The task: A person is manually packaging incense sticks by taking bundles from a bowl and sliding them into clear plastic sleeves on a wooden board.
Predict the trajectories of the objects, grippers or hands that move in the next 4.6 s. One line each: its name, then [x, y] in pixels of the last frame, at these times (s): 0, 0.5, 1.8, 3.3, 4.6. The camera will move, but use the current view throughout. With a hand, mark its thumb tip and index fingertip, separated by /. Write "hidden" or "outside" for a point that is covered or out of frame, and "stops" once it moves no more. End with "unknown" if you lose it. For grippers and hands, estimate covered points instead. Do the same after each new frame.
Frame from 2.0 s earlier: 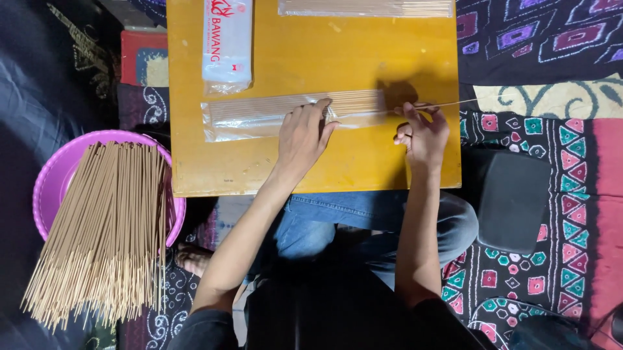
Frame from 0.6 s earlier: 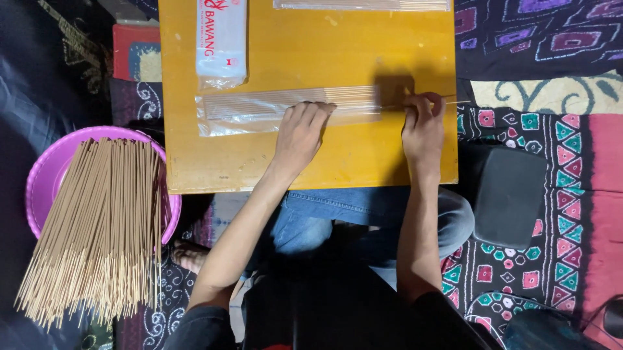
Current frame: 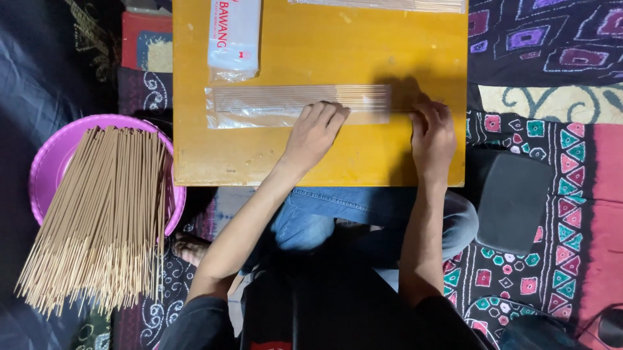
single thin incense stick: [358, 111] [325, 112] [353, 107] [328, 111] hidden
left hand: [340, 115]/[345, 116] [361, 122]/[364, 124] [370, 126]/[369, 117] [328, 129]/[319, 117] [323, 129]/[318, 117]
right hand: [410, 113]/[413, 110] [396, 113]/[398, 116] [445, 115]/[450, 105] [420, 112]/[422, 106] [377, 118]/[370, 107]

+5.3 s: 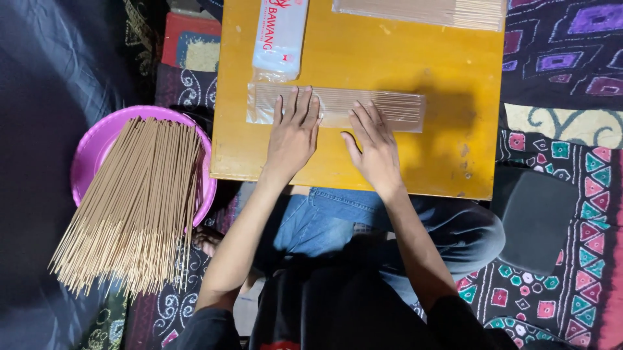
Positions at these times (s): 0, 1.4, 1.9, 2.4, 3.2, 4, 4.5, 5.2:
left hand: [319, 118]/[317, 99] [327, 115]/[321, 85] [327, 115]/[321, 85] [329, 114]/[325, 85] [317, 122]/[303, 88] [312, 120]/[297, 87] [311, 120]/[299, 90] [316, 117]/[315, 96]
right hand: [343, 132]/[350, 114] [412, 127]/[442, 109] [409, 129]/[440, 107] [343, 116]/[339, 90] [349, 121]/[345, 93] [348, 127]/[355, 88] [354, 121]/[356, 90] [353, 117]/[354, 90]

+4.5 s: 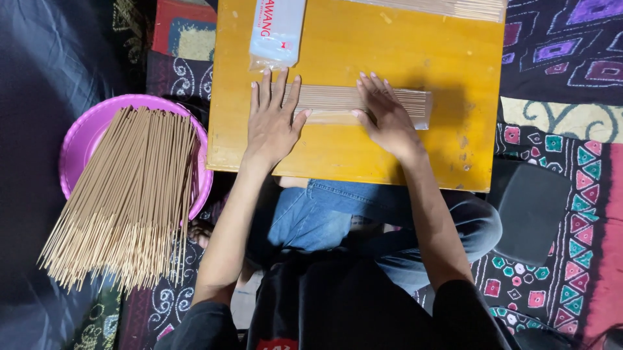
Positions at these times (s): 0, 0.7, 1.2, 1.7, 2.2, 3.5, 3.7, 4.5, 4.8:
left hand: [309, 111]/[298, 79] [315, 108]/[314, 86] [327, 122]/[323, 109] [325, 122]/[320, 115] [330, 123]/[328, 109] [350, 112]/[349, 89] [337, 107]/[339, 87] [315, 105]/[312, 81] [317, 106]/[312, 81]
right hand: [354, 112]/[356, 81] [353, 108]/[355, 80] [334, 102]/[326, 77] [330, 102]/[328, 79] [389, 103]/[396, 81] [419, 120]/[442, 100] [411, 115]/[420, 101] [342, 104]/[339, 82] [343, 105]/[339, 82]

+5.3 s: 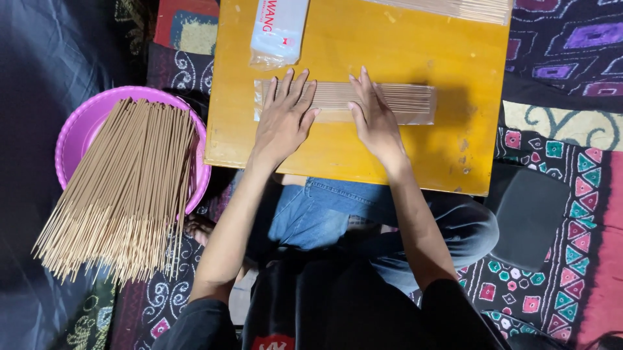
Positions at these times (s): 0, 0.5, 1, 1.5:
right hand: [353, 105]/[362, 69] [354, 102]/[356, 69] [362, 103]/[357, 72] [358, 107]/[351, 80]

